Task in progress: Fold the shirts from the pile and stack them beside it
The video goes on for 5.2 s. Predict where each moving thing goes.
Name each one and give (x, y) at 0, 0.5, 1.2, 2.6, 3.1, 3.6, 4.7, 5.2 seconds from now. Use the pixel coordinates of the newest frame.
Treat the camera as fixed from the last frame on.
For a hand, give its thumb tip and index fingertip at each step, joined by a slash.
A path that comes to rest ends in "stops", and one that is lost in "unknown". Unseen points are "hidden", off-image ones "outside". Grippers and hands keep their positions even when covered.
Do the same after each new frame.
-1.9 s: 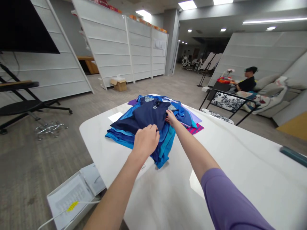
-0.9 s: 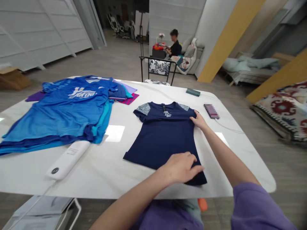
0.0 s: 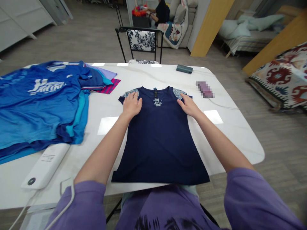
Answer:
navy T-shirt with patterned shoulders: (159, 135) (156, 129) (155, 133) (145, 141) (144, 140) (163, 133) (166, 134) (166, 132)
left hand: (140, 100)/(136, 94) (139, 94)/(134, 87) (124, 165)/(120, 162) (113, 179)/(111, 183) (115, 186)/(114, 187) (162, 189)/(162, 185) (208, 183)/(208, 170) (199, 175)/(201, 169)
right hand: (178, 101)/(180, 95) (177, 95)/(184, 89) (197, 163)/(200, 150) (113, 99)/(121, 95) (117, 91)/(122, 90) (157, 79)/(158, 79) (184, 94)/(188, 95) (181, 90)/(184, 85)

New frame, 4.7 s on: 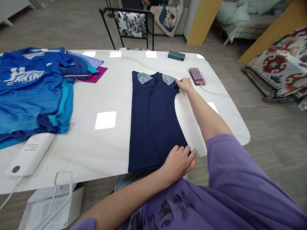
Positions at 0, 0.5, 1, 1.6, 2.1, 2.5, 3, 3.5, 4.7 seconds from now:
navy T-shirt with patterned shoulders: (156, 121) (155, 119) (139, 121) (141, 119) (136, 123) (142, 135) (129, 178) (146, 118) (207, 113)
left hand: (193, 164)/(194, 152) (183, 157)/(186, 151) (146, 164)/(149, 163) (149, 159)/(153, 143) (139, 171)/(143, 154) (135, 174)/(147, 170) (128, 170)/(135, 161) (149, 113)/(146, 100) (219, 137)/(217, 137)
right hand: (175, 81)/(180, 82) (171, 76)/(174, 71) (138, 71)/(139, 68) (137, 87)/(142, 77) (143, 115)/(140, 110) (169, 167)/(154, 164) (174, 166)/(169, 156) (149, 103)/(149, 93) (211, 103)/(213, 100)

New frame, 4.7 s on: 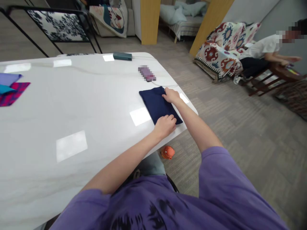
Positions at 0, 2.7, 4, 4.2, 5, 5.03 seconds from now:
navy T-shirt with patterned shoulders: (158, 105) (171, 102) stops
blue Yantai marathon T-shirt: hidden outside (116, 135) (118, 136) (110, 127) (109, 127)
left hand: (173, 124)/(173, 124) (45, 175)/(49, 173) (41, 102)/(34, 97) (48, 91)/(47, 88) (86, 147)/(72, 131) (85, 151)/(69, 135)

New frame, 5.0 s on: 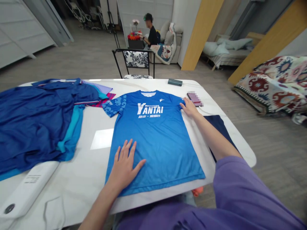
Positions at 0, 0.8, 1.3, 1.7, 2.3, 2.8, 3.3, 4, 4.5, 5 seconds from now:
blue Yantai marathon T-shirt: (153, 139) (150, 146) (144, 151) (140, 149) (161, 142) (162, 145) (159, 137) (158, 138) (164, 142) (162, 145)
left hand: (142, 159)/(136, 141) (113, 194)/(107, 179) (101, 199)/(97, 202) (103, 200)/(102, 203) (165, 198)/(168, 188) (158, 178)/(160, 155) (160, 182)/(159, 156) (159, 181)/(158, 155) (164, 181)/(164, 163) (203, 185)/(203, 182)
right hand: (179, 104)/(181, 99) (179, 170)/(175, 150) (102, 110)/(109, 106) (106, 98)/(108, 98) unknown

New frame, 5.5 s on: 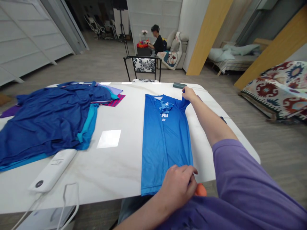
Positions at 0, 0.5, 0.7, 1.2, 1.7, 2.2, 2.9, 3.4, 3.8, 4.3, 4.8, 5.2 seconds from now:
blue Yantai marathon T-shirt: (166, 141) (159, 141) (157, 140) (159, 139) (160, 139) (159, 138) (160, 142) (160, 142) (161, 139) (164, 177) (161, 129) (161, 132)
left hand: (193, 179)/(197, 176) (167, 188)/(170, 180) (167, 190)/(168, 185) (166, 182)/(168, 164) (163, 181)/(167, 159) (154, 107)/(153, 102) (152, 106)/(151, 100) (161, 130)/(160, 119) (145, 196)/(156, 181) (149, 229)/(163, 225) (153, 112)/(151, 105) (153, 116)/(149, 112)
right hand: (184, 95)/(182, 91) (147, 96)/(150, 90) unknown

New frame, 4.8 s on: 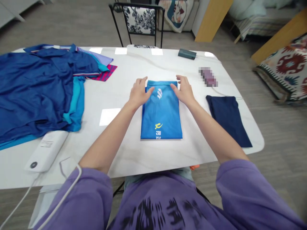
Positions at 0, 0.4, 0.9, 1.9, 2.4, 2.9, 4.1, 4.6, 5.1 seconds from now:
blue Yantai marathon T-shirt: (161, 111) (161, 114) (163, 106) (224, 125) (210, 106) stops
dark blue polo shirt with striped cuffs: (36, 93) (36, 93) (36, 93) (36, 93) (36, 93) (36, 93) (37, 96) (76, 97) (142, 122)
left hand: (153, 89)/(150, 81) (152, 94)/(147, 89) (161, 87)/(153, 79) (204, 101)/(198, 83) (93, 117)/(87, 112) (64, 120)/(56, 120) (21, 122)/(23, 124) (65, 129)/(68, 124) (196, 161)/(194, 145)
right hand: (170, 83)/(173, 77) (170, 92)/(176, 87) (182, 87)/(183, 85) (230, 113)/(235, 102) (203, 111)/(202, 98) (103, 89)/(103, 88) (97, 66)/(99, 67) (145, 41)/(145, 37) (202, 63)/(207, 56)

